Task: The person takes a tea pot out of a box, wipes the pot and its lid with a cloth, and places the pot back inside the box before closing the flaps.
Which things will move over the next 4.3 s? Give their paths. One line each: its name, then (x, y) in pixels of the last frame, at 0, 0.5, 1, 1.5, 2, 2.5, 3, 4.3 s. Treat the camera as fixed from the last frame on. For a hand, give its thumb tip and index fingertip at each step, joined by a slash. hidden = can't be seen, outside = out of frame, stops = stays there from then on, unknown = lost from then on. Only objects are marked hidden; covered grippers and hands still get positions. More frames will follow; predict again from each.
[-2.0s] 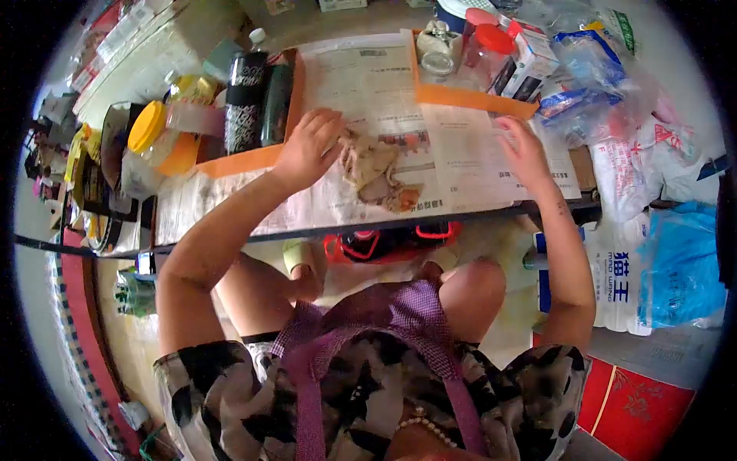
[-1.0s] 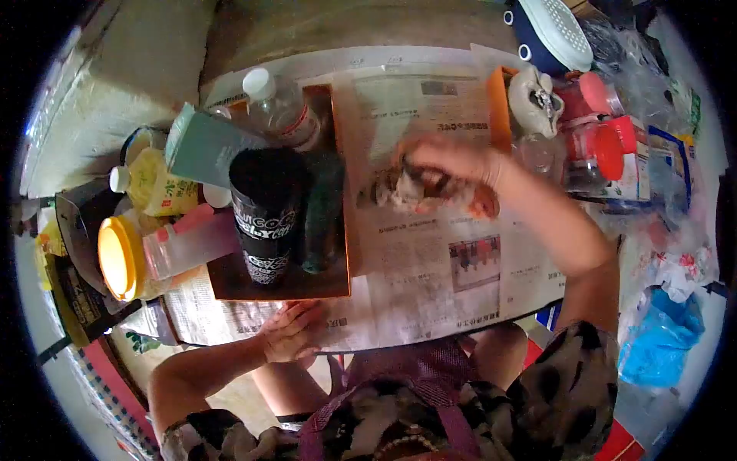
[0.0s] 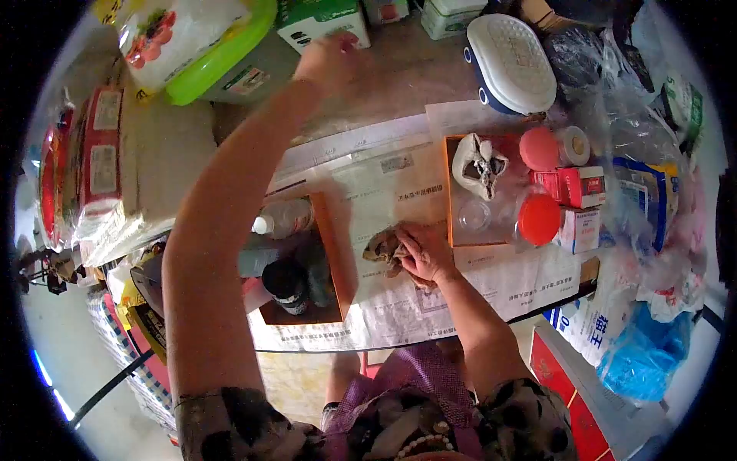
green and glass teapot: hidden hidden hidden (380, 82) (372, 213) (388, 237) (407, 389) (407, 355)
white and green cardboard box: (322, 23) (328, 29) (333, 29) (345, 106) (356, 188) (367, 204) (400, 315) (396, 357)
beige patterned cloth: (391, 251) (391, 251) (392, 250) (391, 252) (393, 264) (411, 259) (460, 374) (427, 405)
left hand: (353, 53)/(355, 46) (316, 15)/(323, 5) (298, 2)/outside (222, 83)/(227, 79) (282, 249)/(269, 229) (312, 261)/(314, 238) (360, 402)/(353, 397) (392, 365)/(384, 349)
right hand: (405, 258)/(401, 233) (405, 257)/(400, 233) (404, 257)/(399, 234) (404, 257)/(400, 235) (404, 260)/(407, 239) (425, 245)/(427, 230) (472, 377)/(474, 364) (423, 411)/(425, 410)

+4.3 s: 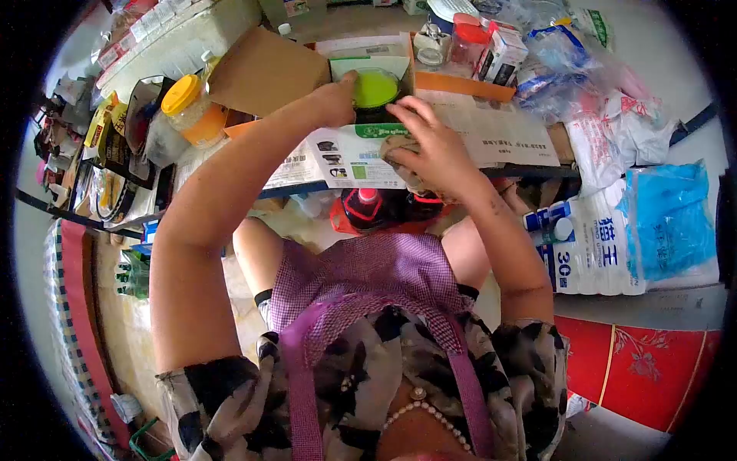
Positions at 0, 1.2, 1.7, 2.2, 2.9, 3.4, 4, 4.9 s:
green and glass teapot: (373, 92) (310, 112) (345, 115) (346, 107) (343, 113) (338, 112) (342, 109) (330, 110)
white and green cardboard box: (359, 127) (529, 134) (528, 126) stops
beige patterned cloth: (401, 159) (564, 193) (523, 198) (402, 107) (359, 93) (367, 88) (356, 97) (403, 125)
left hand: (353, 121)/(351, 74) (262, 108)/(256, 85) (328, 118)/(312, 97) (337, 126)/(309, 103) (332, 135)/(324, 128) (332, 136)/(325, 130) (332, 137)/(324, 135) (308, 131)/(303, 119)
right hand: (394, 152)/(396, 113) (562, 151)/(569, 137) (557, 172)/(553, 165) (414, 88)/(428, 74) (357, 93)/(363, 64) (359, 79)/(361, 64) (361, 114)/(351, 88) (400, 122)/(411, 102)

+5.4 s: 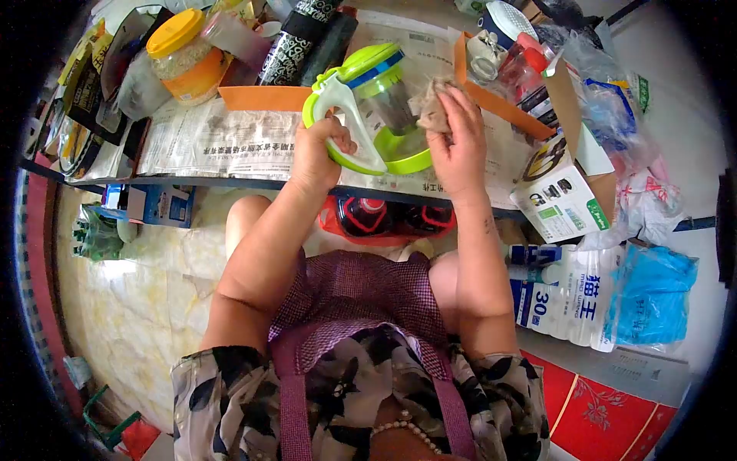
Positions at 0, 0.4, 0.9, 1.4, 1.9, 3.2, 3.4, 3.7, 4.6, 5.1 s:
green and glass teapot: (374, 109) (365, 101) (388, 112) (361, 100) (386, 113) (397, 99) (403, 102) (421, 95) (462, 138) (441, 117)
beige patterned cloth: (433, 106) (405, 104) (490, 109) (393, 99) (453, 101) (474, 151) (475, 148) (480, 150) (491, 154) (498, 156)
left hand: (339, 128)/(337, 109) (345, 127)/(346, 104) (342, 129)/(342, 110) (337, 125)/(334, 112) (329, 128)/(326, 119) (346, 121)/(343, 118) (357, 129)/(352, 116) (370, 150)/(372, 132) (399, 189)/(392, 159) (401, 170)/(391, 157)
right hand: (430, 128)/(441, 94) (405, 151)/(393, 119) (475, 119)/(513, 92) (396, 147)/(387, 107) (471, 97)/(453, 93) (457, 159)/(473, 134) (485, 148)/(472, 129) (487, 140)/(468, 123) (516, 141)/(507, 116) (509, 137)/(500, 115)

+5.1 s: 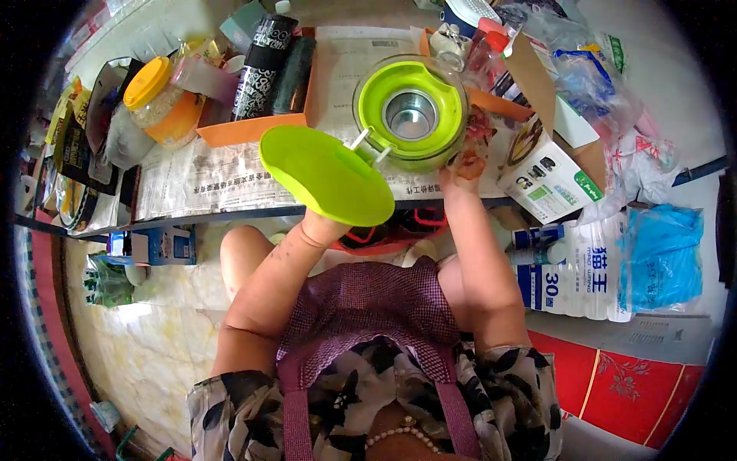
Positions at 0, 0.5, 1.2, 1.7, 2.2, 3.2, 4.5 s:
green and glass teapot: (403, 121) (401, 119) (394, 118) (383, 123) (378, 120) (371, 122) (377, 111)
beige patterned cloth: (472, 148) (468, 146) (463, 144) (455, 142) (437, 137) (420, 141) (465, 156)
left hand: (375, 180)/(361, 170) (367, 183)/(353, 149) (359, 172)/(328, 121) (356, 189)/(340, 123) (342, 172)/(340, 132) (349, 176)/(323, 132) (385, 174)/(354, 140)
right hand: (479, 127)/(467, 105) (477, 129)/(465, 109) (471, 130)/(457, 111) (463, 128)/(450, 109) (449, 119)/(433, 102) (440, 123)/(426, 106) (488, 157)/(491, 122)

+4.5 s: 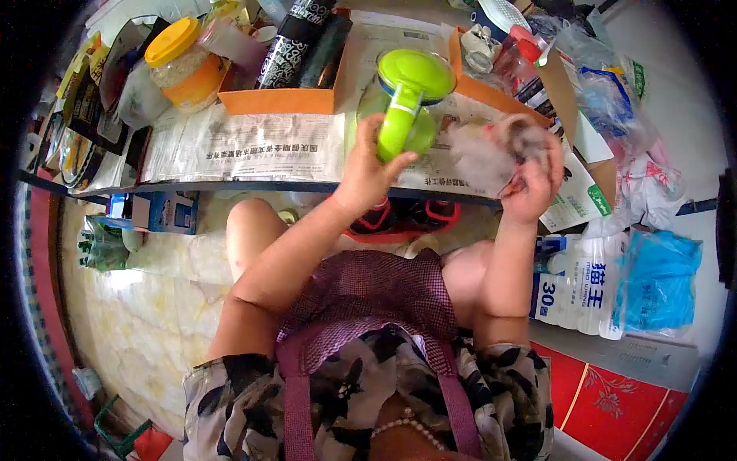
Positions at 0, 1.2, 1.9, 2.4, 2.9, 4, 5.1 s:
green and glass teapot: (408, 98) (410, 117) (410, 117) (410, 117) (423, 107) (442, 96) (424, 127)
beige patterned cloth: (497, 152) (370, 149) (371, 147) (318, 125) (309, 109) (396, 105) (366, 98)
left hand: (414, 159)/(386, 122) (375, 142)/(362, 120) (376, 141)/(362, 118) (287, 104)/(301, 94) (261, 99)/(296, 76) (404, 117)/(393, 91) (358, 107)/(370, 97)
right hand: (520, 155)/(525, 124) (386, 305)/(382, 265) (383, 309)/(373, 273) (441, 170)/(471, 149) (438, 133)/(447, 123) (467, 133)/(471, 123) (520, 125)/(499, 132)

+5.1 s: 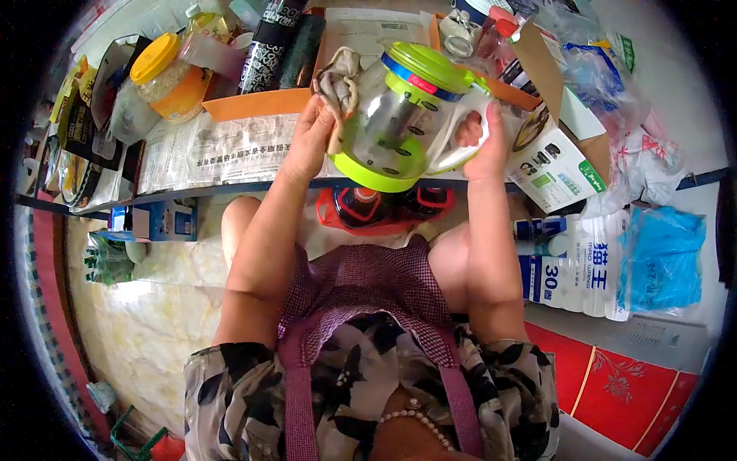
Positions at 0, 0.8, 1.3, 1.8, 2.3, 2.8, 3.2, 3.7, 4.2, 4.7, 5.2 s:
green and glass teapot: (403, 115) (395, 95) (385, 102) (387, 109) (409, 112) (414, 115) (412, 115) (413, 114) (405, 117) stops
beige patterned cloth: (337, 92) (379, 125) (394, 156) (394, 184) (317, 100) (361, 108) (351, 116) (365, 115) (338, 110) (341, 141) (341, 141)
left hand: (330, 102)/(342, 91) (396, 158)/(419, 135) (425, 182)/(443, 163) (402, 210)/(419, 198) (314, 103)/(323, 89) (342, 105)/(354, 94) (339, 104)/(352, 103) (350, 95)/(360, 87) (327, 76)/(342, 84) (374, 72)/(366, 80) (346, 94)/(345, 99)
right hand: (496, 103)/(476, 113) (480, 102)/(436, 103) (465, 112)/(428, 115) (472, 106)/(441, 116) (488, 100)/(465, 115) (497, 106)/(471, 110) (491, 104)/(469, 112) stops

